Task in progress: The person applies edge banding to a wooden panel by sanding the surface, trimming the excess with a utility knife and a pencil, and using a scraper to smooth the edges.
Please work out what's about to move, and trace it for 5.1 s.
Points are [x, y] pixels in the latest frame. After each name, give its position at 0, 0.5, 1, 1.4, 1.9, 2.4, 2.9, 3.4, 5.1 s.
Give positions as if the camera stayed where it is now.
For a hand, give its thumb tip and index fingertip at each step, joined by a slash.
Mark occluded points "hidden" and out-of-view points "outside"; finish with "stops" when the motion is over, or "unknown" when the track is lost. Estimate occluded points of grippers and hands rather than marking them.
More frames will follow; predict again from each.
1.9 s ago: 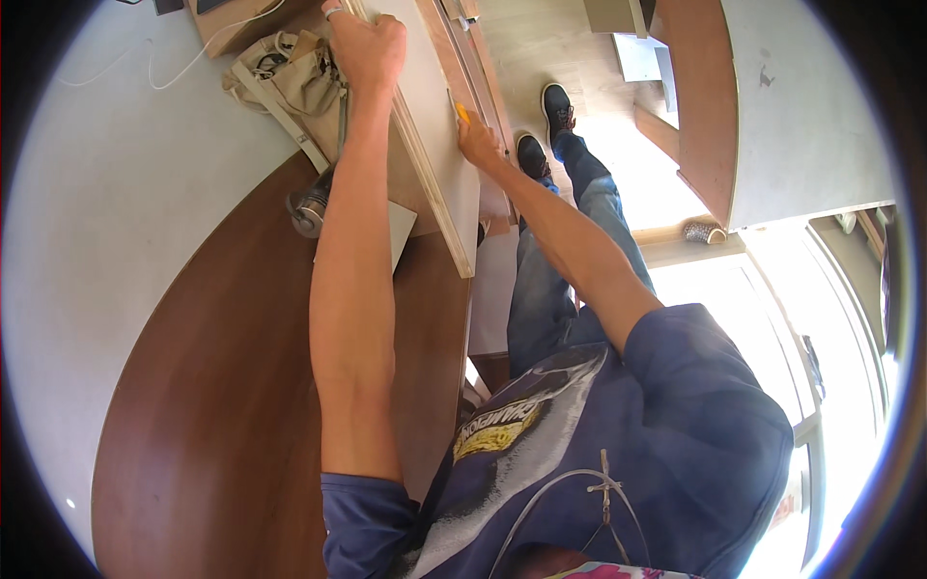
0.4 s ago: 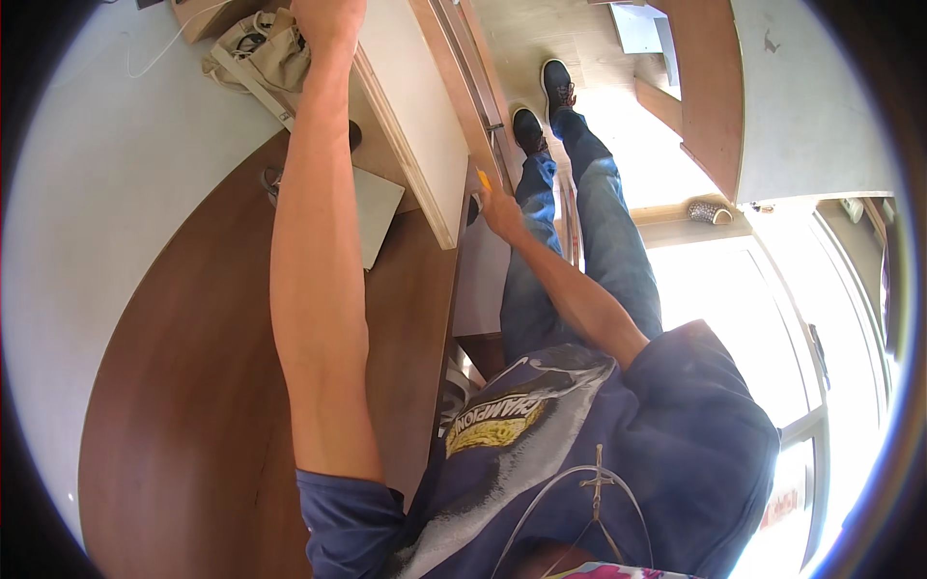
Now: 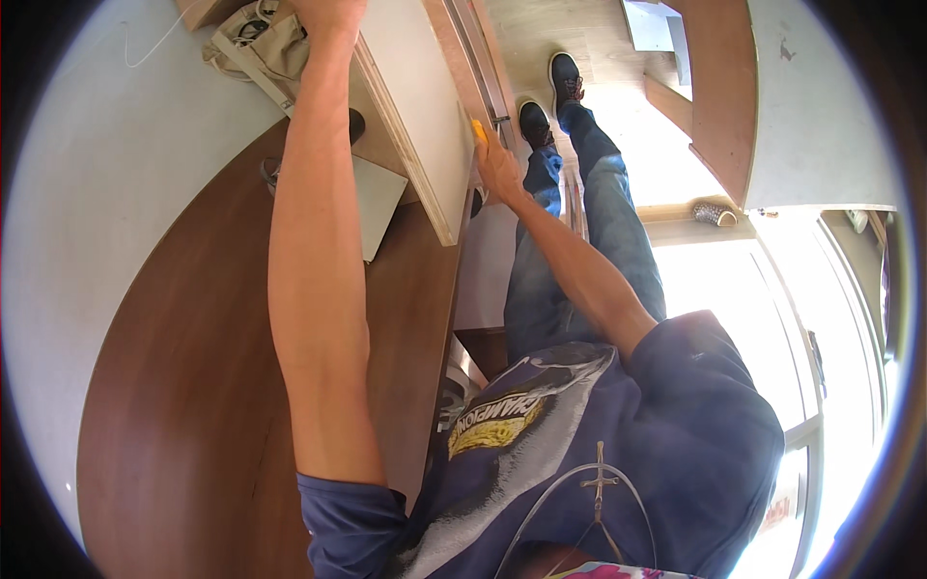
yellow utility knife: [479, 132] [475, 129] [491, 165] [493, 179] outside outside outside outside outside
light laminated plywood panel: [407, 87] [413, 88] [427, 77] [395, 59] [373, 30] outside outside outside outside
right hand: [477, 140]/[483, 125] [474, 140]/[483, 126] [483, 171]/[491, 158] [493, 184]/[498, 171] outside outside outside outside outside

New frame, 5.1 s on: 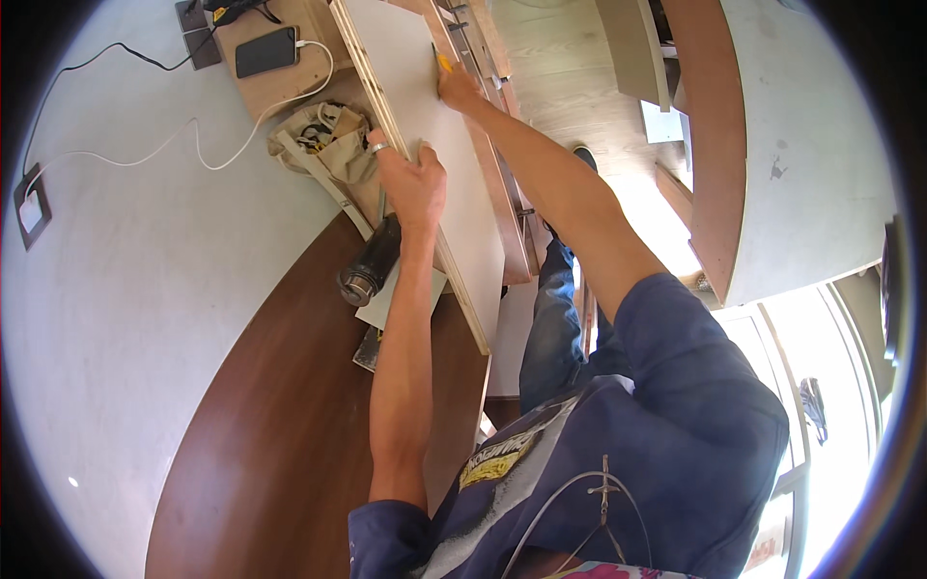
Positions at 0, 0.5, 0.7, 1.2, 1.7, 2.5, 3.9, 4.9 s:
yellow utility knife: [445, 64] [441, 107] [451, 121] [464, 167] [479, 214] [467, 175] [501, 266] [447, 45]
light laminated plywood panel: [445, 159] [437, 172] [437, 172] [433, 175] [434, 180] [429, 202] [442, 212] [441, 162]
left hand: [428, 145]/[404, 128] [411, 152]/[386, 135] [410, 150]/[384, 134] [405, 148]/[379, 133] [404, 147]/[377, 132] [393, 148]/[362, 127] [402, 141]/[368, 128] [407, 152]/[383, 134]
right hand: [434, 68]/[448, 64] [436, 111]/[451, 113] [442, 128]/[457, 129] [458, 173]/[471, 172] [473, 220]/[484, 217] [465, 185]/[476, 183] [499, 273]/[506, 267] [423, 61]/[439, 61]

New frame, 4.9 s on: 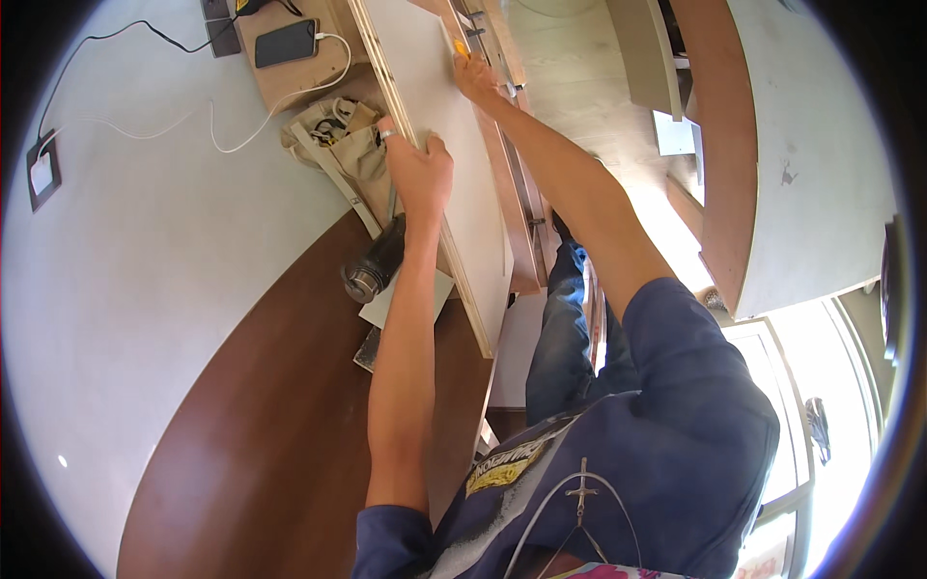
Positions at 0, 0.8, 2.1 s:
yellow utility knife: [461, 49] [434, 54] [499, 187]
light laminated plywood panel: [453, 156] [435, 157] [441, 175]
right hand: [436, 64]/[452, 65] [425, 57]/[442, 61] [495, 192]/[507, 192]

